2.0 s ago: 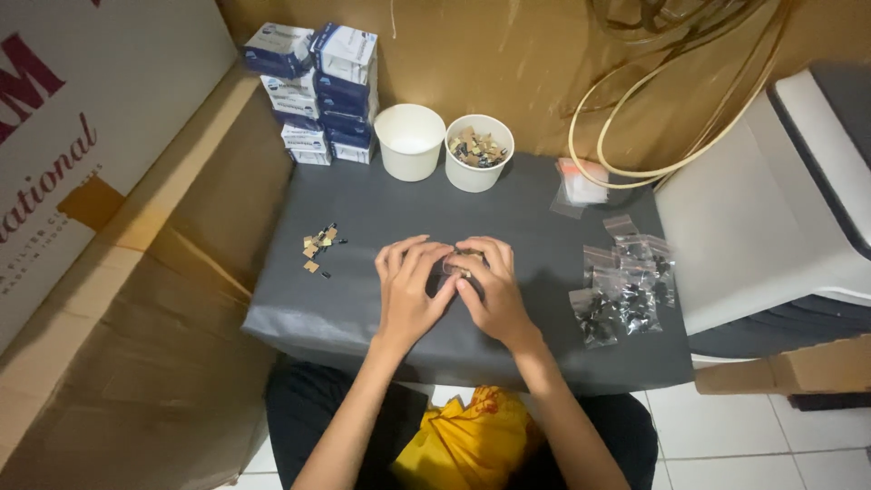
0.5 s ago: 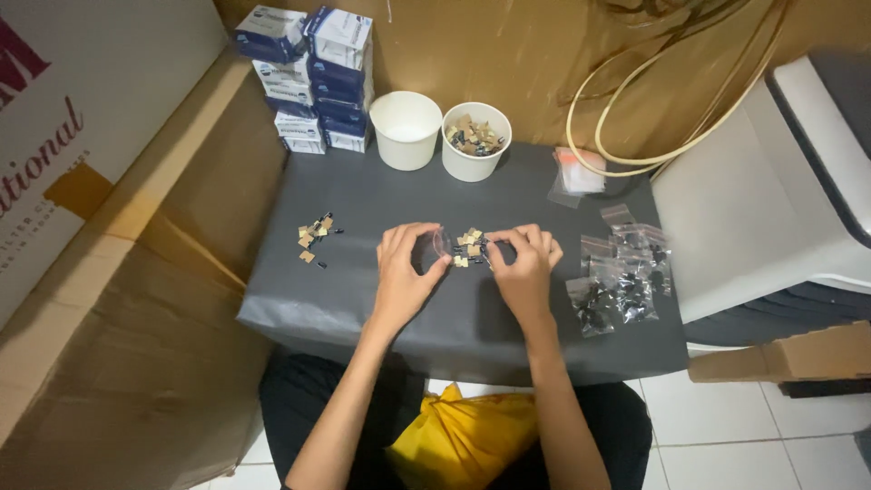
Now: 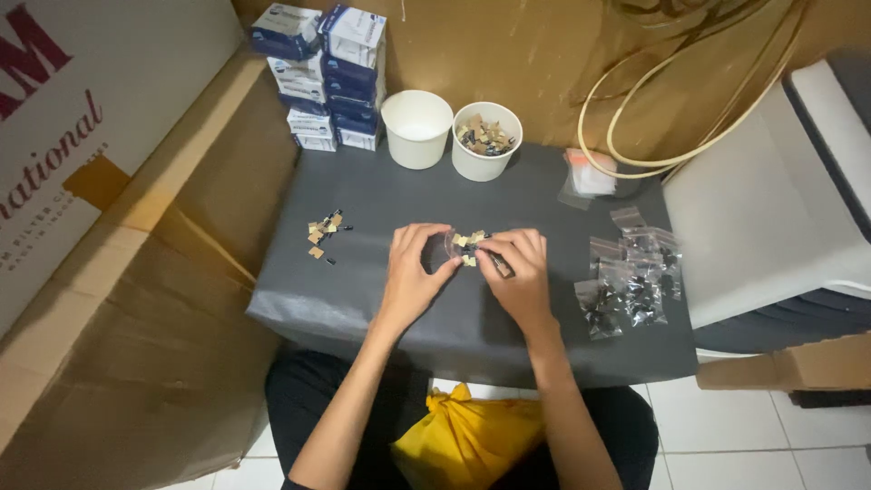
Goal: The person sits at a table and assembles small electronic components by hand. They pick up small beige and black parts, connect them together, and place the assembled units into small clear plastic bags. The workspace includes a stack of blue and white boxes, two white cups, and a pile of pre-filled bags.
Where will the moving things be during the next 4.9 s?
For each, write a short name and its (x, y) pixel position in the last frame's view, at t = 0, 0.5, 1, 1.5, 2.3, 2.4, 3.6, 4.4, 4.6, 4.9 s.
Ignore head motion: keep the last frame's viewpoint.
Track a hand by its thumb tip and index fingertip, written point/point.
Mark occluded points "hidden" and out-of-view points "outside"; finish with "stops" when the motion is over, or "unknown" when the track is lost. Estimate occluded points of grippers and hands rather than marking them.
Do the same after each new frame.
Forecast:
left hand: (459, 263)/(450, 230) (464, 268)/(459, 240) (471, 273)/(459, 232) (464, 276)/(465, 239) (466, 272)/(457, 222) (467, 278)/(462, 224) (468, 273)/(459, 228) (460, 258)/(441, 219) stops
right hand: (477, 252)/(478, 246) (471, 254)/(471, 248) (477, 250)/(477, 245) (476, 250)/(474, 246) (472, 253)/(471, 247) (466, 259)/(463, 253) (471, 254)/(468, 255) (522, 249)/(514, 237) (520, 260)/(512, 248) (514, 265)/(511, 262)

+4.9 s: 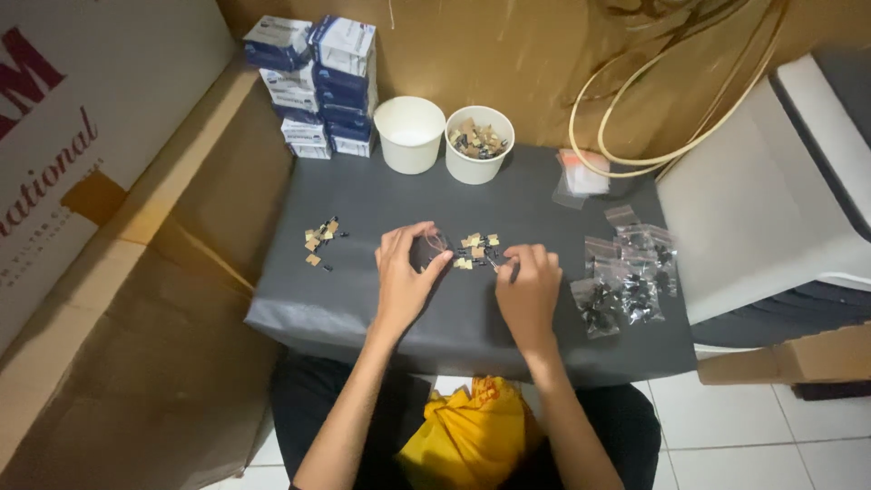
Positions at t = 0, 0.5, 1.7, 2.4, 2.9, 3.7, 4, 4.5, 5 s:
small clear zip bag: (430, 246) (427, 242) (438, 252) (440, 252) (411, 255) (416, 257) (414, 246) (461, 250) (481, 237)
small beige component with wire leads: (495, 265) (498, 269) (461, 245) (432, 257) (414, 264) (419, 257) (413, 258) hidden hidden
left hand: (451, 257)/(433, 225) (445, 250)/(430, 224) (460, 265)/(452, 228) (451, 258)/(456, 226) (384, 225)/(435, 217) (385, 227)/(433, 221) (384, 226)/(422, 215) (428, 236)/(462, 217) (460, 258)/(463, 251)
right hand: (510, 266)/(507, 263) (503, 272)/(505, 272) (466, 245)/(467, 232) (466, 243)/(462, 235) (478, 237)/(476, 234) (481, 239)/(475, 233) (432, 276)/(443, 271) (448, 261)/(454, 258) (466, 248)/(471, 242)

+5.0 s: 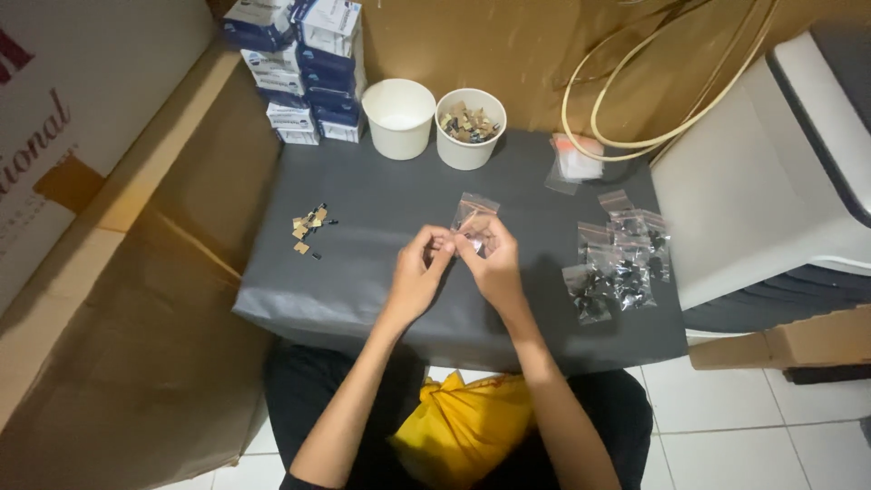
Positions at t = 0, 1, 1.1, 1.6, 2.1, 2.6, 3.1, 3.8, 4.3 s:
small clear zip bag: (472, 223) (469, 223) (468, 223) (466, 223) (459, 225) (459, 227) (444, 251) (423, 327) hidden
left hand: (451, 245)/(454, 237) (448, 239)/(451, 239) (447, 239)/(450, 239) (434, 234)/(440, 236) (424, 232)/(429, 236) (427, 232)/(434, 227) (426, 225)/(474, 234) (429, 232)/(461, 241) (400, 285)/(428, 295)
right hand: (457, 235)/(462, 228) (482, 220)/(475, 222) (483, 219)/(477, 220) (487, 221)/(483, 222) (471, 223)/(475, 225) (469, 227)/(480, 227) (448, 245)/(453, 244) (443, 248)/(445, 240) (458, 313)/(448, 303)

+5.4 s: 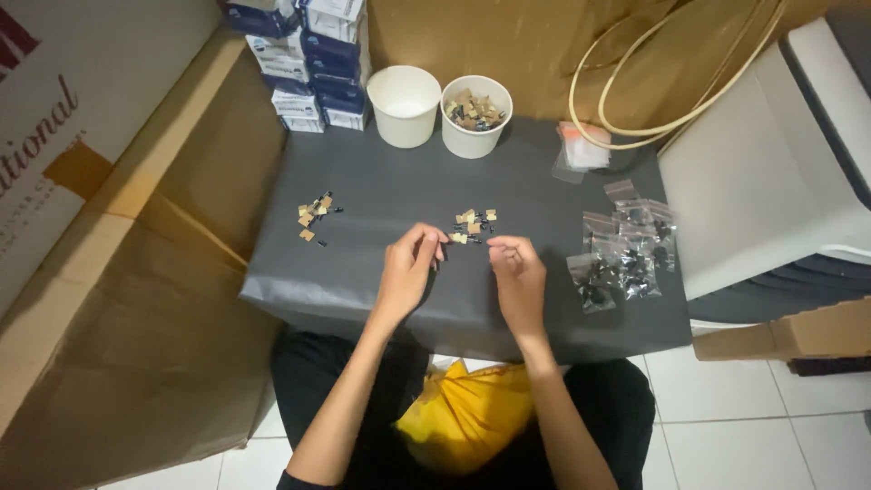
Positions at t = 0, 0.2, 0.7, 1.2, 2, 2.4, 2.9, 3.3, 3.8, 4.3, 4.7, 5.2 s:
small clear zip bag: hidden hidden hidden hidden hidden (440, 358) (430, 376) (422, 389) (414, 403) (466, 226) (468, 224) (457, 228)
left hand: (432, 234)/(447, 242) (441, 240)/(449, 244) (445, 234)/(446, 236) (440, 235)/(446, 234) (437, 235)/(445, 240) (456, 259)/(467, 261) (448, 257)/(474, 261) (422, 231)/(441, 216) (392, 203)/(452, 207) (402, 207)/(448, 203) (419, 217)/(457, 213) (426, 216)/(463, 222)
right hand: (495, 248)/(491, 244) (492, 247)/(490, 245) (492, 249)/(485, 248) (447, 325)/(444, 322) (430, 389)/(425, 392) (431, 360)/(439, 344) (469, 298)/(497, 280) (408, 413)/(423, 395) (410, 408)/(411, 403) (484, 210)/(476, 204) (478, 204)/(489, 198) (464, 213)/(471, 203)

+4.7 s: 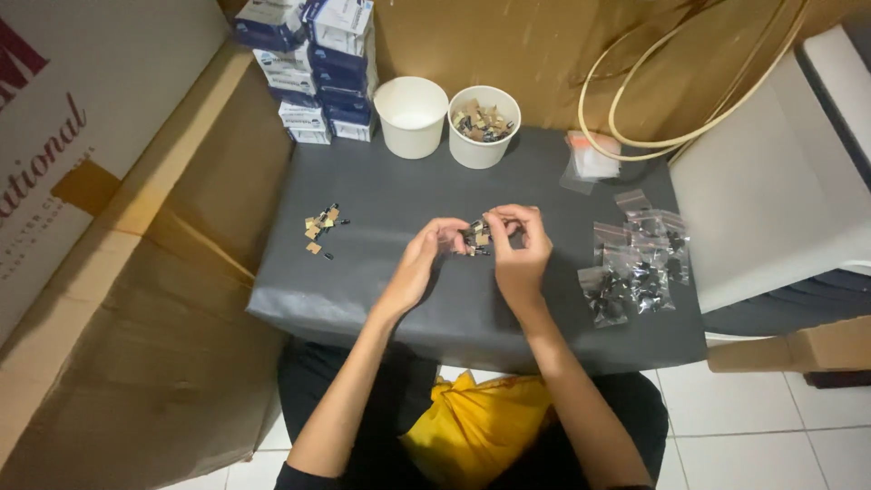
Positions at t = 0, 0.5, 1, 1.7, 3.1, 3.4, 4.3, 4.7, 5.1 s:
small clear zip bag: (478, 234) (467, 239) (458, 246) (456, 247) (472, 223) stops
left hand: (428, 228)/(466, 223) (435, 227)/(473, 232) (447, 224)/(478, 234) (438, 228)/(468, 236) (460, 240)/(469, 242) (454, 235)/(464, 239) (453, 238)/(450, 236) (456, 240)/(452, 239) (458, 241)/(456, 240)
right hand: (488, 214)/(500, 209) (474, 224)/(482, 214) (463, 232)/(463, 228) (455, 243)/(450, 238) (491, 219)/(500, 212) (477, 225)/(496, 203) (483, 220)/(490, 210) stops

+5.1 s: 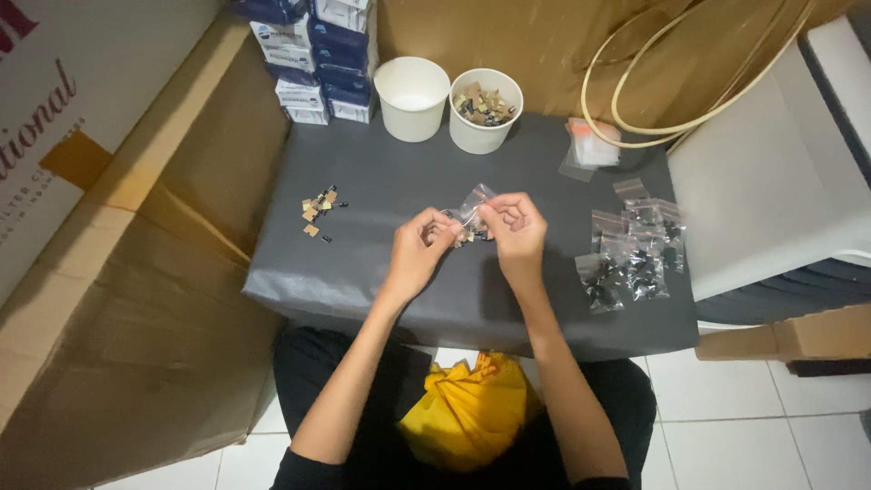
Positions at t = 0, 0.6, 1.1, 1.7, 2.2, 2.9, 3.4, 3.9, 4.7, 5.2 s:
small clear zip bag: (470, 211) (460, 219) (462, 211) (463, 215) (459, 212) (458, 203) (455, 211) (448, 220) (453, 197) (459, 199)
small beige component with wire leads: hidden hidden hidden hidden hidden (493, 221) (511, 214) (492, 207) (503, 167) (491, 173)
left hand: (459, 227)/(457, 226) (472, 243)/(459, 192) (462, 225)/(470, 184) (474, 237)/(465, 199) (473, 228)/(459, 191) (471, 219)/(457, 179) (475, 228)/(456, 187) (471, 225)/(457, 211) (431, 162)/(473, 178) (484, 210)/(477, 194)
right hand: (484, 206)/(491, 202) (460, 221)/(475, 209) (472, 212)/(480, 198) (468, 216)/(469, 220) (487, 203)/(478, 196) (497, 238)/(497, 213) (518, 209)/(514, 206) (497, 198)/(494, 195) (525, 163)/(519, 157) (514, 167)/(510, 160)

